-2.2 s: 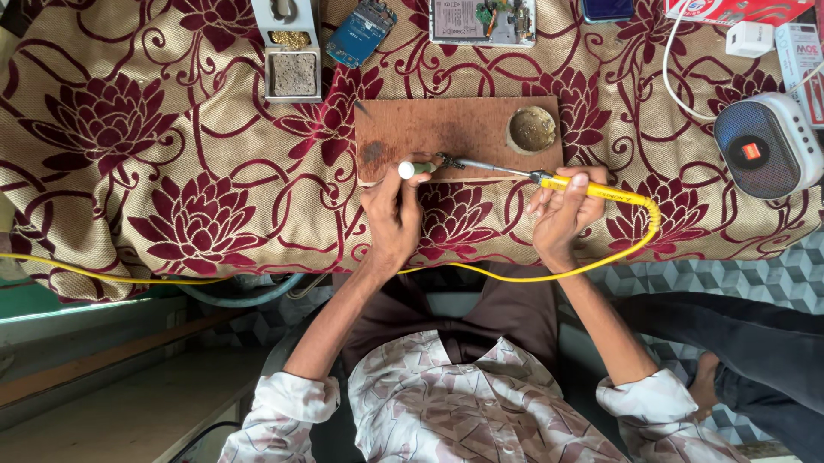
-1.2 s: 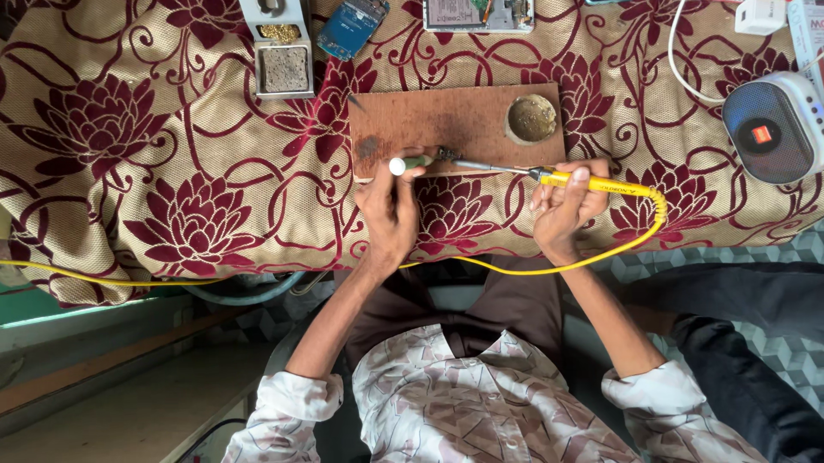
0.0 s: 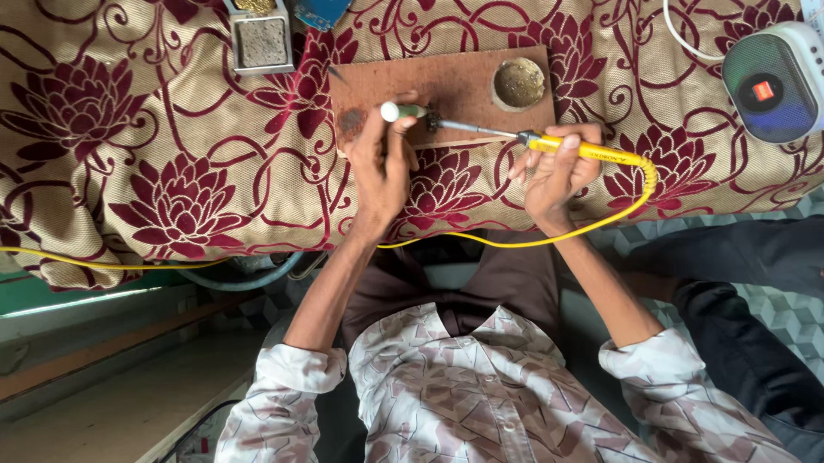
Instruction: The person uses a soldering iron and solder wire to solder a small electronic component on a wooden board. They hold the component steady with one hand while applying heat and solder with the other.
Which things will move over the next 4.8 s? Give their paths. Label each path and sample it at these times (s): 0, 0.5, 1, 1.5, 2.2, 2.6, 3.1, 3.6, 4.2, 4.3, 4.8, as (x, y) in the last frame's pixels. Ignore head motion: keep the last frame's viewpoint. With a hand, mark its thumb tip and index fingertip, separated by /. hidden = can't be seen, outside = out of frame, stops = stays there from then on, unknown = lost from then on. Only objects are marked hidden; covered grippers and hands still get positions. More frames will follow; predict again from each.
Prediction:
yellow soldering iron: (545, 143) (546, 139) (546, 139) (616, 130) (608, 127) (549, 142) (553, 138) (553, 139) stops
green screwdriver with white cap: (406, 112) (376, 119) (392, 124) (393, 127) stops
left hand: (400, 117)/(411, 99) (377, 125)/(380, 105) (388, 127)/(397, 110) (384, 134)/(393, 117) (389, 134)/(399, 121) (392, 130)/(398, 115) (392, 129)/(397, 113) (393, 130)/(398, 112) (391, 133)/(400, 122) (389, 131)/(399, 118) (391, 132)/(397, 117)
right hand: (573, 139)/(556, 133) (571, 136)/(555, 131) (571, 138)/(555, 131) (645, 140)/(634, 122) (635, 132)/(620, 119) (565, 142)/(558, 130) (576, 129)/(563, 133) (575, 128)/(563, 133) (579, 131)/(568, 134) stops

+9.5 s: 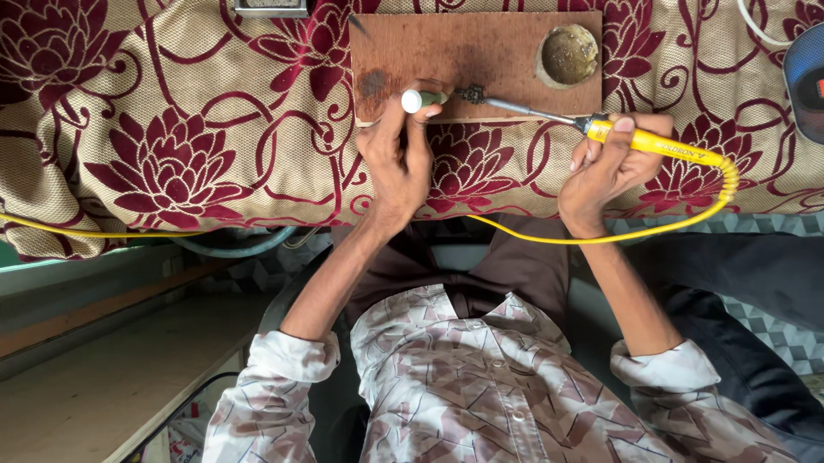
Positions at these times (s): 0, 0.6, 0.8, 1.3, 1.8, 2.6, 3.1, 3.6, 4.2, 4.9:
yellow soldering iron: (603, 131) (587, 126) (578, 129) (568, 112) (663, 115) (658, 121) (646, 129) (590, 141) stops
left hand: (418, 104)/(429, 85) (419, 105)/(433, 96) (417, 101)/(429, 94) (417, 102)/(428, 93) (414, 101)/(427, 95) (415, 100)/(419, 79) (419, 102)/(425, 85) (418, 95)/(423, 86) (409, 101)/(414, 77) (416, 96)/(425, 81)
right hand: (628, 119)/(619, 129) (602, 106)/(602, 127) (583, 113)/(585, 136) (565, 86)/(580, 124) (690, 121)/(686, 116) (695, 145)/(675, 115) (665, 141)/(663, 119) (604, 153)/(606, 135) (604, 143)/(599, 132) (587, 146)/(601, 132)

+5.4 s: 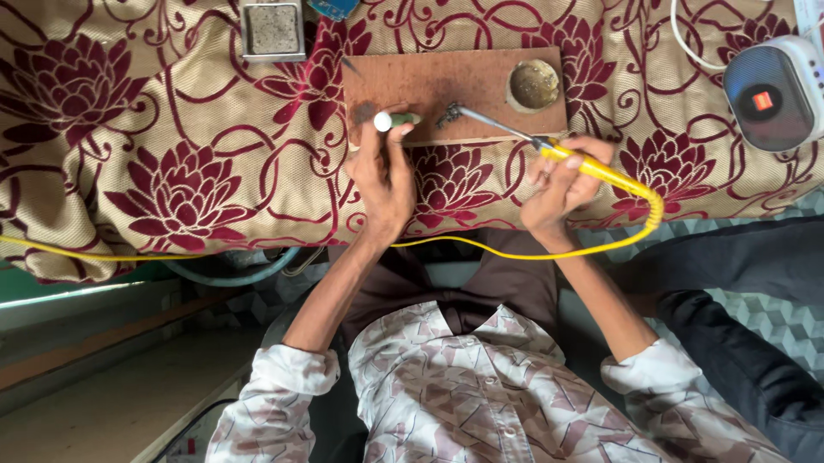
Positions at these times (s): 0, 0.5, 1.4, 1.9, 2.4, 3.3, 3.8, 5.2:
yellow soldering iron: (556, 153) (544, 149) (584, 126) (590, 126) (551, 150) (557, 119) (542, 128) (545, 132)
green screwdriver with white cap: (400, 120) (416, 121) (405, 92) (411, 90) (414, 96) (398, 97) (396, 97) (411, 86)
small dark circuit board: (451, 114) (448, 119) (460, 112) (443, 114) (443, 118) (427, 101) (436, 106) (432, 109)
left hand: (397, 126)/(403, 112) (410, 131)/(413, 115) (408, 101)/(409, 92) (399, 103)/(409, 89) (408, 101)/(411, 84) (393, 108)/(391, 80) (389, 105)/(394, 84) (402, 96)/(414, 71)
right hand: (577, 155)/(570, 144) (560, 145)/(554, 140) (613, 128)/(597, 120) (624, 126)/(603, 123) (580, 152)/(562, 139) (562, 133)/(566, 113) (559, 133)/(549, 119) (565, 135)/(552, 122)

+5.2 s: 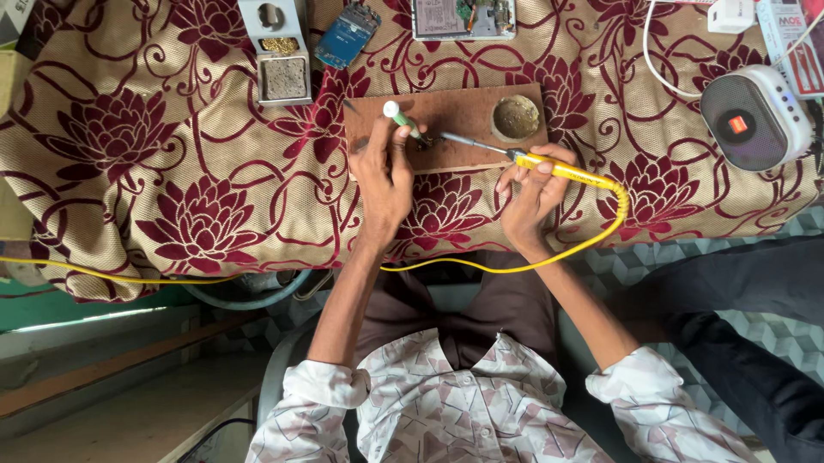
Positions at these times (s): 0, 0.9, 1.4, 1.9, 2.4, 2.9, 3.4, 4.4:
green screwdriver with white cap: (404, 122) (404, 110) (402, 120) (388, 134) (404, 152) (394, 134) (407, 134) (403, 135)
left hand: (396, 131)/(407, 110) (397, 146)/(400, 111) (396, 141)/(403, 125) (383, 136)/(396, 127) (398, 165)/(405, 147) (390, 148)/(394, 144) (406, 139)/(415, 132) (397, 157)/(405, 143)
right hand: (546, 163)/(536, 151) (543, 156)/(529, 155) (557, 159)/(541, 148) (558, 164)/(541, 152) (555, 165)/(537, 156) (554, 162)/(537, 155) (558, 156)/(541, 155) (566, 161)/(543, 161)

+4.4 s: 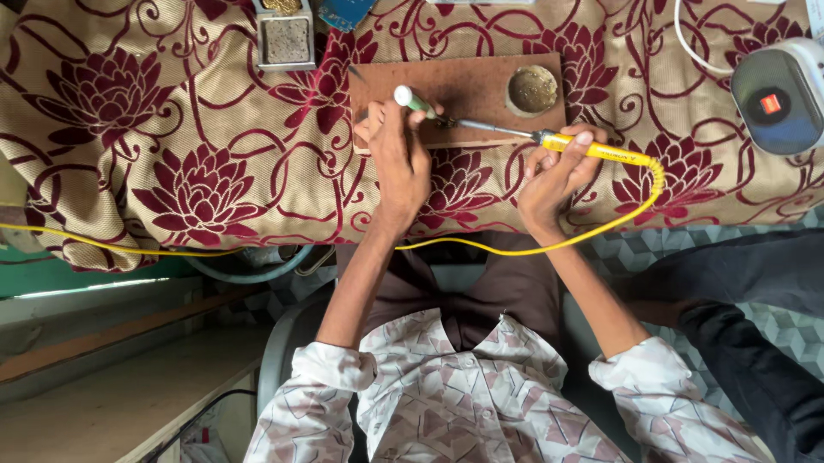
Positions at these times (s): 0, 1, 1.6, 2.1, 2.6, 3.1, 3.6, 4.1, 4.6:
yellow soldering iron: (556, 141) (528, 111) (498, 89) (584, 125) (581, 131) (575, 140) (573, 140) stops
green screwdriver with white cap: (418, 105) (424, 111) (413, 108) (411, 109) (419, 111) (417, 119) stops
left hand: (411, 129)/(421, 113) (416, 146)/(419, 122) (411, 144)/(414, 114) (407, 143)/(415, 107) (412, 126)/(424, 107) (412, 138)/(423, 111) stops
right hand: (591, 137)/(565, 137) (533, 88)/(533, 101) (479, 77)/(495, 99) (619, 125)/(593, 116) (617, 129)/(589, 125) (608, 134)/(581, 132) stops

